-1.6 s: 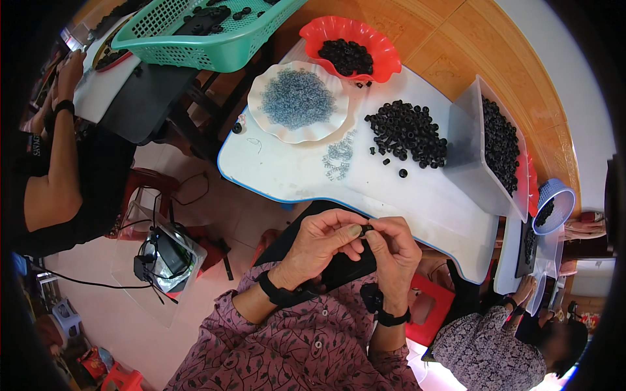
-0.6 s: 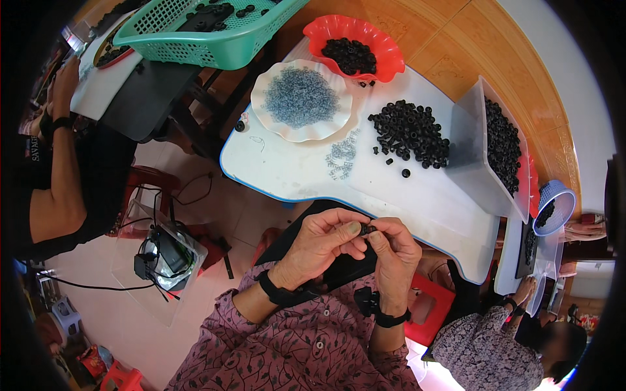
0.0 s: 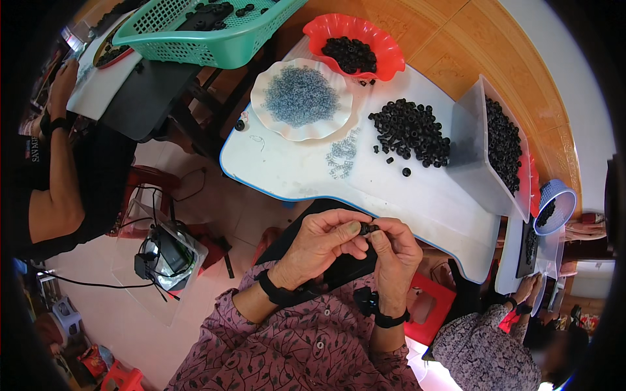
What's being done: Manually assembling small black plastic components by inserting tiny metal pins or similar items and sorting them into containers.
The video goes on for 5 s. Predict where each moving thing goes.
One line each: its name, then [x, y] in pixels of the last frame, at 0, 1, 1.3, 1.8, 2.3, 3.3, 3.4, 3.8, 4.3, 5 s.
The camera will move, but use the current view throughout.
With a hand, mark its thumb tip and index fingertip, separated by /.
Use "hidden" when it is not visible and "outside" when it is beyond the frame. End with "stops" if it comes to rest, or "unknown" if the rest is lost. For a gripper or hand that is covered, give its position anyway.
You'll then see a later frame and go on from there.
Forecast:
small black plastic cap: [367, 229] [364, 230] [365, 232] [367, 232] [364, 234] hidden hidden hidden hidden [352, 234]
left hand: [352, 225]/[366, 218] [354, 227]/[364, 218] [355, 230]/[363, 220] [357, 231]/[365, 224] [357, 233]/[364, 222] [361, 236]/[367, 224] [361, 236]/[368, 224] [361, 237]/[368, 225] [360, 240]/[368, 230] [337, 230]/[358, 218]
right hand: [374, 233]/[376, 224] [369, 236]/[375, 228] [373, 237]/[377, 230] [373, 240]/[378, 232] [367, 242]/[373, 233] [363, 243]/[367, 233] [363, 244]/[367, 234] [364, 247]/[368, 238] [365, 249]/[369, 243] [380, 236]/[378, 214]

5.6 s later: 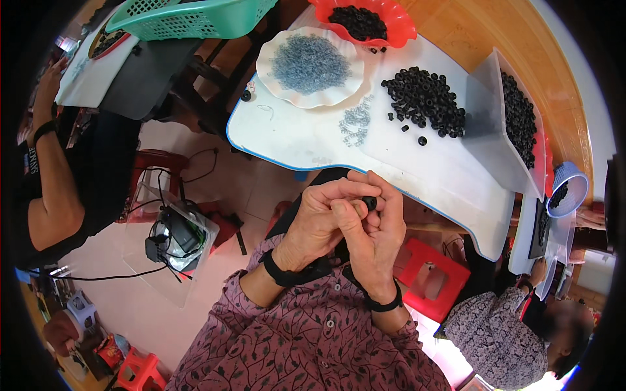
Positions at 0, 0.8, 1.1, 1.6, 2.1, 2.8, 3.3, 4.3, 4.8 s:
small black plastic cap: [369, 203] [365, 203] [361, 200] [364, 198] [375, 207] [387, 225] [387, 229] [382, 229] [376, 226]
left hand: [359, 206]/[373, 188] [362, 208]/[370, 193] [360, 206]/[366, 193] [354, 196]/[364, 183] [376, 215]/[383, 197] [386, 237]/[389, 212] [386, 242]/[392, 218] [382, 244]/[386, 219] [374, 241]/[379, 216]
right hand: [336, 207]/[371, 174] [344, 206]/[363, 173] [343, 201]/[358, 172] [359, 208]/[368, 173] [388, 213]/[384, 204] [406, 227]/[398, 216] [401, 232]/[397, 223] [410, 234]/[396, 223] [386, 235]/[387, 225]

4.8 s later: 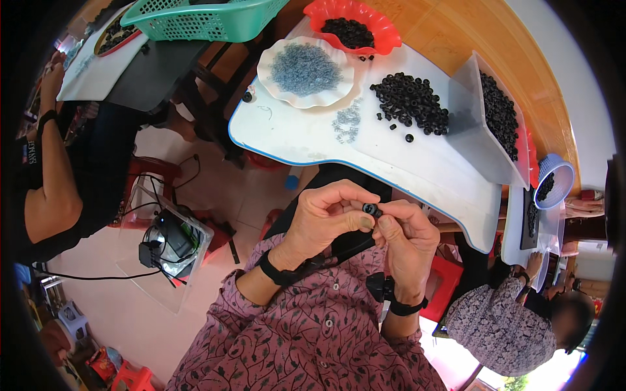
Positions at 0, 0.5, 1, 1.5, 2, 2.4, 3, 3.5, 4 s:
small black plastic cap: [372, 210] [371, 210] [373, 205] [363, 192] [354, 179] [348, 171] [341, 145] [352, 147] [362, 149]
left hand: [371, 224]/[374, 200] [370, 222]/[372, 200] [369, 215]/[374, 195] [368, 203]/[377, 194] [340, 173]/[362, 173] [332, 167]/[355, 164] [337, 179]/[349, 187] [341, 184]/[349, 187] [340, 177]/[347, 174]
right hand: [382, 218]/[382, 208] [383, 215]/[382, 206] [381, 218]/[384, 203] [374, 210]/[381, 200] [356, 189]/[362, 174] [349, 179]/[356, 163] [349, 152]/[349, 140] [343, 154]/[340, 138] [366, 153]/[366, 140]

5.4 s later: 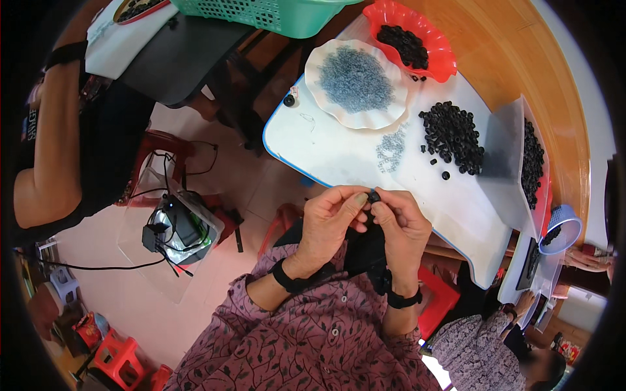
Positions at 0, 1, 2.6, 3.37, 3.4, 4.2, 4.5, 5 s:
small black plastic cap: [373, 196] [364, 175] [384, 169] [397, 213] [398, 216] [426, 256] [432, 255] [432, 261]
left hand: [362, 198]/[370, 194] [359, 196]/[369, 196] [359, 198]/[365, 202] [387, 224]/[393, 204] [388, 226]/[395, 207] [416, 258]/[423, 249] [424, 249]/[426, 247] [424, 252]/[428, 253]
right hand: [378, 204]/[379, 191] [374, 182]/[373, 169] [383, 180]/[385, 169] [402, 218]/[406, 199] [403, 222]/[407, 203] [424, 265]/[432, 248] [432, 265]/[440, 247] [429, 269]/[440, 253]

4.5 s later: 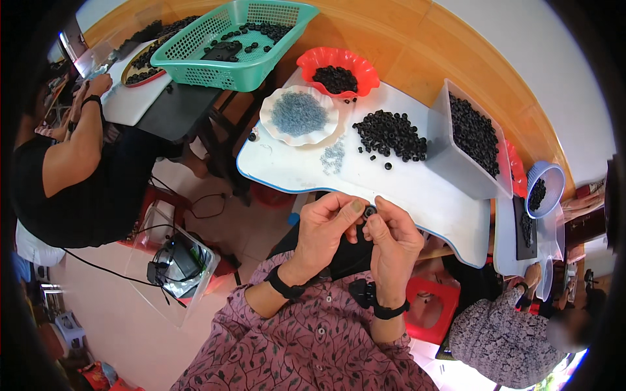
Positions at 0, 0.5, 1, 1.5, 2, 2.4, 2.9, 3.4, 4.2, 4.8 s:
small black plastic cap: [370, 211] [372, 216] [368, 215] [359, 211] [365, 216] [366, 218] [361, 214] [354, 183] hidden hidden
left hand: [358, 204]/[364, 208] [356, 206]/[366, 210] [353, 203]/[370, 199] [361, 218]/[364, 202] [364, 228]/[367, 205] [365, 228]/[369, 207] [359, 225]/[366, 207] [345, 204]/[347, 185] [355, 209]/[361, 201] [354, 212]/[360, 206]
right hand: [373, 219]/[376, 204] [373, 225]/[378, 209] [368, 224]/[375, 208] [366, 221]/[369, 209] [372, 222]/[374, 212] [375, 221]/[374, 216] [372, 216]/[371, 217] [363, 178]/[361, 182] [464, 367]/[434, 338] outside

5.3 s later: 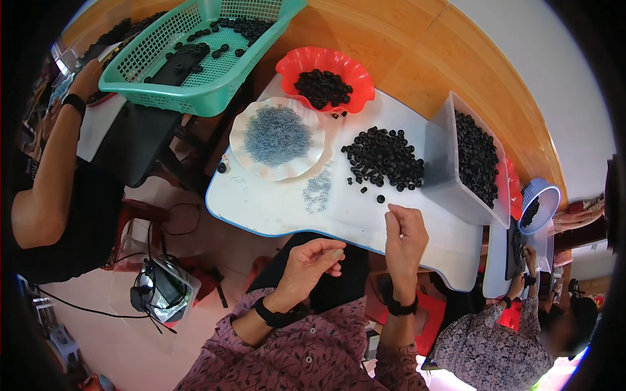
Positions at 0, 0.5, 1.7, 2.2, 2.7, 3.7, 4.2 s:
small black plastic cap: [380, 198] [374, 213] [292, 225] [302, 229] [314, 238] [328, 250] [326, 245]
tiny clear plastic insert: hidden hidden hidden [324, 221] [321, 240] hidden hidden
left hand: [337, 252]/[343, 246] [334, 250]/[340, 242] [282, 226]/[292, 213] [295, 233]/[302, 217] [308, 240]/[317, 226] [320, 251]/[328, 243] [318, 249]/[323, 241]
right hand: [392, 218]/[391, 209] [376, 219]/[378, 209] [316, 218]/[316, 211] [327, 227]/[329, 224] [328, 242]/[330, 238] [339, 246]/[336, 254] [335, 248]/[330, 256]

